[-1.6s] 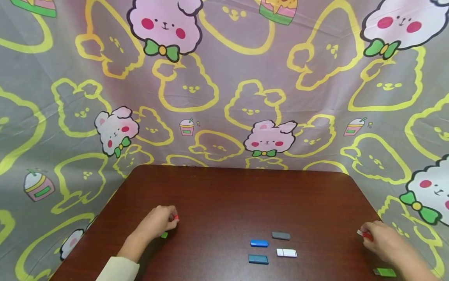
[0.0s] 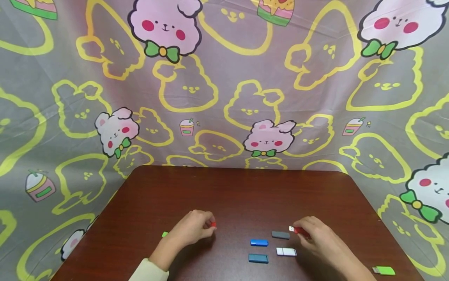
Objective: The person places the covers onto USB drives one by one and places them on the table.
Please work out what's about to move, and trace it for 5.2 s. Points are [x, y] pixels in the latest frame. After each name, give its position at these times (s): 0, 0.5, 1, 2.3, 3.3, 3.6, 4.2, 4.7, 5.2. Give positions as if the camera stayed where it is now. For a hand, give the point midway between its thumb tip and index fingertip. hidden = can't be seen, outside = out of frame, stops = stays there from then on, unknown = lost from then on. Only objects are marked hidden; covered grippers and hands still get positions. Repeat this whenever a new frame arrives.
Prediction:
red USB cap: [213, 224] [226, 227] [235, 230] [247, 235] [249, 237] [251, 236] [253, 236] [257, 239] [269, 242]
red USB drive: [297, 230] [282, 233] [271, 234] [259, 237] [260, 237] [260, 237] [260, 237] [264, 240] [278, 242]
left hand: [213, 228] [225, 232] [234, 235] [247, 239] [250, 240] [251, 239] [254, 237] [256, 241] [251, 240]
right hand: [296, 233] [281, 236] [271, 236] [258, 239] [258, 239] [257, 240] [256, 239] [259, 242] [272, 246]

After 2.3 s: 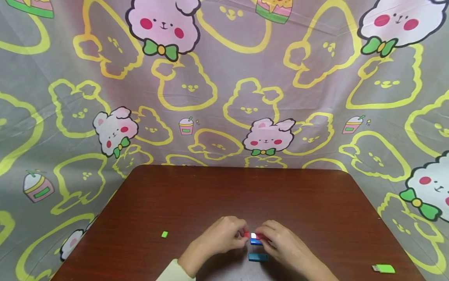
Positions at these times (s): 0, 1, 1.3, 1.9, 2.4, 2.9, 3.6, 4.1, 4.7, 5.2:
red USB cap: [246, 234] [249, 236] [250, 235] [253, 235] [256, 238] [269, 240] [289, 238] [301, 241] [306, 241] [307, 241]
red USB drive: [259, 236] [260, 236] [259, 236] [260, 236] [264, 239] [277, 241] [298, 239] [308, 242] [313, 243] [313, 242]
left hand: [247, 238] [250, 239] [251, 238] [254, 236] [256, 240] [251, 239] [235, 239] [226, 239] [211, 238] [198, 236]
right hand: [258, 238] [257, 238] [256, 238] [256, 238] [259, 241] [272, 244] [294, 244] [307, 246] [313, 246] [313, 245]

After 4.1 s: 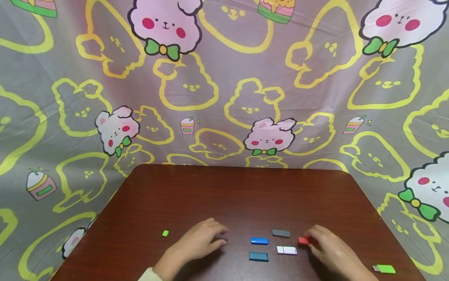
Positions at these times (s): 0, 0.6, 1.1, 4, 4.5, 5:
green USB cap: [166, 233] [166, 233] hidden [166, 233] [168, 232] [177, 231]
green USB drive: [384, 269] [384, 269] [384, 269] hidden hidden [367, 257]
left hand: [226, 238] [212, 237] [199, 235] [165, 237] [167, 237] [176, 235]

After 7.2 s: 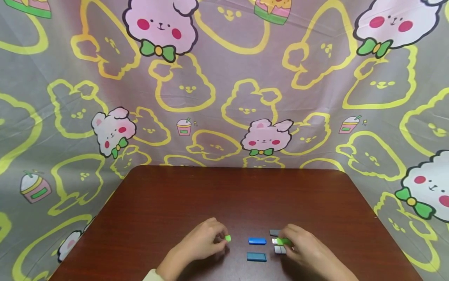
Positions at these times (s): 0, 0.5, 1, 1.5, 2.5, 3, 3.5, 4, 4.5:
green USB cap: [228, 238] [236, 239] [243, 238] [247, 238] [249, 240] [249, 239] [250, 239] [249, 237] [248, 235]
green USB drive: [281, 241] [273, 240] [266, 240] [262, 239] stops
left hand: [226, 242] [234, 242] [240, 241] [245, 241] [247, 242] [247, 242] [249, 241] [250, 237] [247, 237]
right hand: [283, 246] [273, 245] [266, 245] [261, 245] [260, 246] [259, 244] stops

